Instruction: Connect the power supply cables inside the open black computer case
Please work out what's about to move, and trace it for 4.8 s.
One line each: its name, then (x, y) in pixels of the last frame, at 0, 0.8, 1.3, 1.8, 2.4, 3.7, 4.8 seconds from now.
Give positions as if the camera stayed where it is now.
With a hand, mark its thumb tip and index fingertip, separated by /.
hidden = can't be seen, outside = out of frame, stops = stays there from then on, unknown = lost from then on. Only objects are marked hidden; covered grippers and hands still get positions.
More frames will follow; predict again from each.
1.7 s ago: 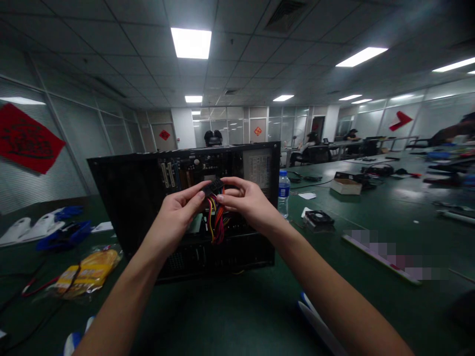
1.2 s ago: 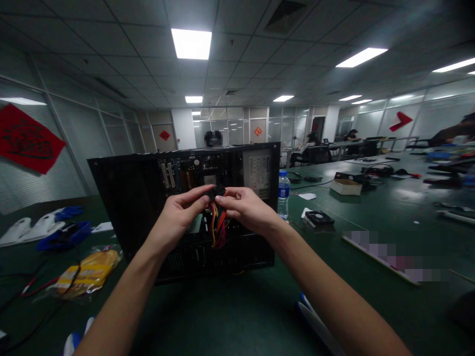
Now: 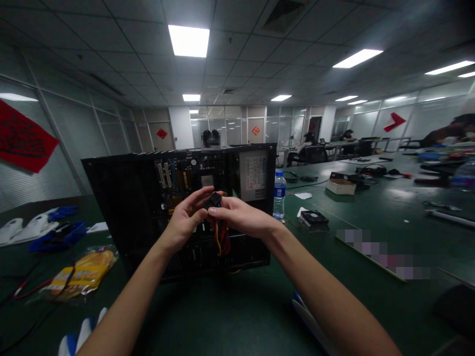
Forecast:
multicolored power cable bundle with black connector: (219, 220) (205, 223) (203, 224) (203, 224) (205, 220) (202, 223) (203, 227)
left hand: (208, 211)/(211, 188) (204, 221)/(203, 232) (203, 224)/(204, 230) (202, 223)/(204, 228) (203, 223)/(205, 225) (200, 223)/(200, 230) (210, 240)/(209, 235)

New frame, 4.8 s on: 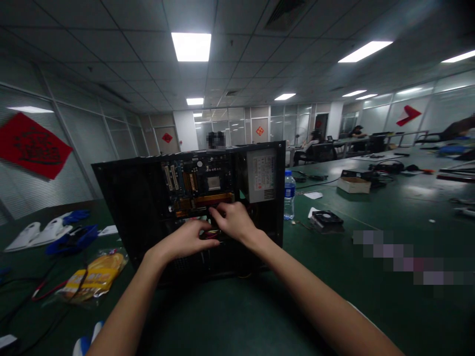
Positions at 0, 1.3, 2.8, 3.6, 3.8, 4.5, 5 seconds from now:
multicolored power cable bundle with black connector: (211, 228) (220, 194) (221, 205) (230, 201) (232, 205) (236, 227) (236, 231)
left hand: (218, 242)/(217, 237) (206, 194)/(204, 180) (207, 191)/(212, 183) (228, 213)/(233, 205) (234, 219)/(239, 216) (231, 220)/(236, 217) (222, 218)/(226, 211)
right hand: (211, 208)/(215, 216) (224, 180)/(215, 199) (221, 187)/(217, 198) (232, 183)/(225, 177) (229, 193)/(220, 172) (231, 207)/(230, 205) (232, 204)/(233, 206)

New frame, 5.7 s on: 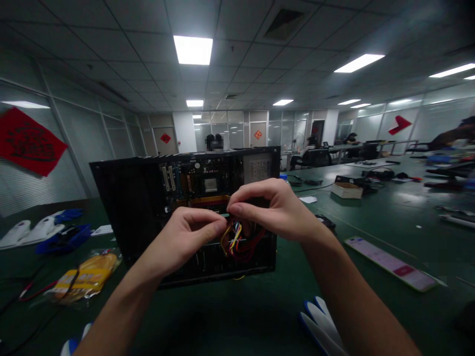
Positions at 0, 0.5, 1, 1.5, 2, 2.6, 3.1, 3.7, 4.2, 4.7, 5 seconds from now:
multicolored power cable bundle with black connector: (236, 235) (247, 244) (248, 241) (246, 234) (241, 231) (209, 234) (207, 226) (214, 223) stops
left hand: (229, 226)/(230, 238) (240, 234)/(240, 245) (240, 231)/(243, 246) (242, 236)/(246, 230) (232, 219)/(237, 214) (206, 219)/(204, 224) (208, 208)/(210, 211) (210, 215)/(209, 224) (206, 219)/(206, 226) stops
right hand: (231, 214)/(227, 216) (250, 222)/(244, 227) (248, 218)/(240, 224) (238, 211)/(234, 212) (228, 201)/(226, 204) (211, 211)/(208, 207) (209, 206)/(210, 199) (219, 211)/(218, 201) (217, 217)/(218, 212) (217, 218)/(216, 213) (214, 220)/(212, 222)

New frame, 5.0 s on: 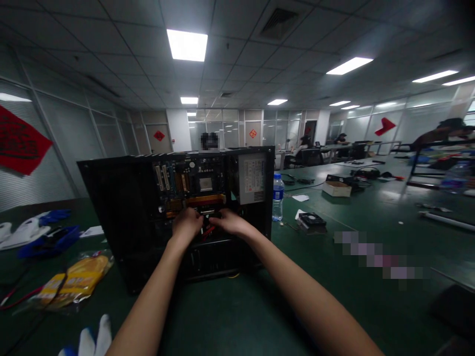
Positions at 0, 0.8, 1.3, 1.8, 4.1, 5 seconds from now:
right hand: (209, 220)/(207, 221) (207, 214)/(205, 217) (203, 213)/(203, 216) (206, 216)/(204, 215) (209, 209)/(208, 221) (203, 219)/(209, 225)

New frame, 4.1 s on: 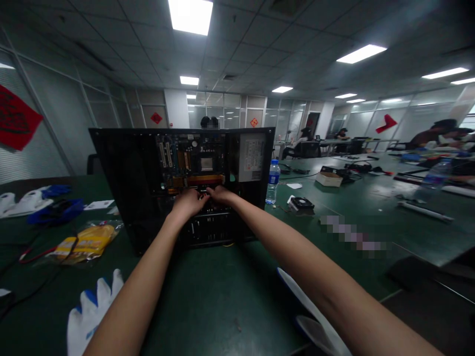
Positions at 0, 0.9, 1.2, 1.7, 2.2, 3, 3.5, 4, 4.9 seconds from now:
left hand: (208, 196)/(202, 203) (204, 200)/(199, 202) (204, 202)/(200, 205) (204, 196)/(200, 207) (195, 182)/(196, 191) (204, 182)/(206, 170) (201, 184)/(201, 190) (199, 196)/(199, 202) (202, 196)/(198, 201)
right hand: (208, 188)/(207, 199) (203, 195)/(207, 202) (202, 196)/(206, 202) (206, 211)/(211, 215) (208, 178)/(210, 189) (204, 181)/(202, 188) (210, 177)/(209, 185) (210, 187)/(209, 191) (208, 190)/(211, 196)

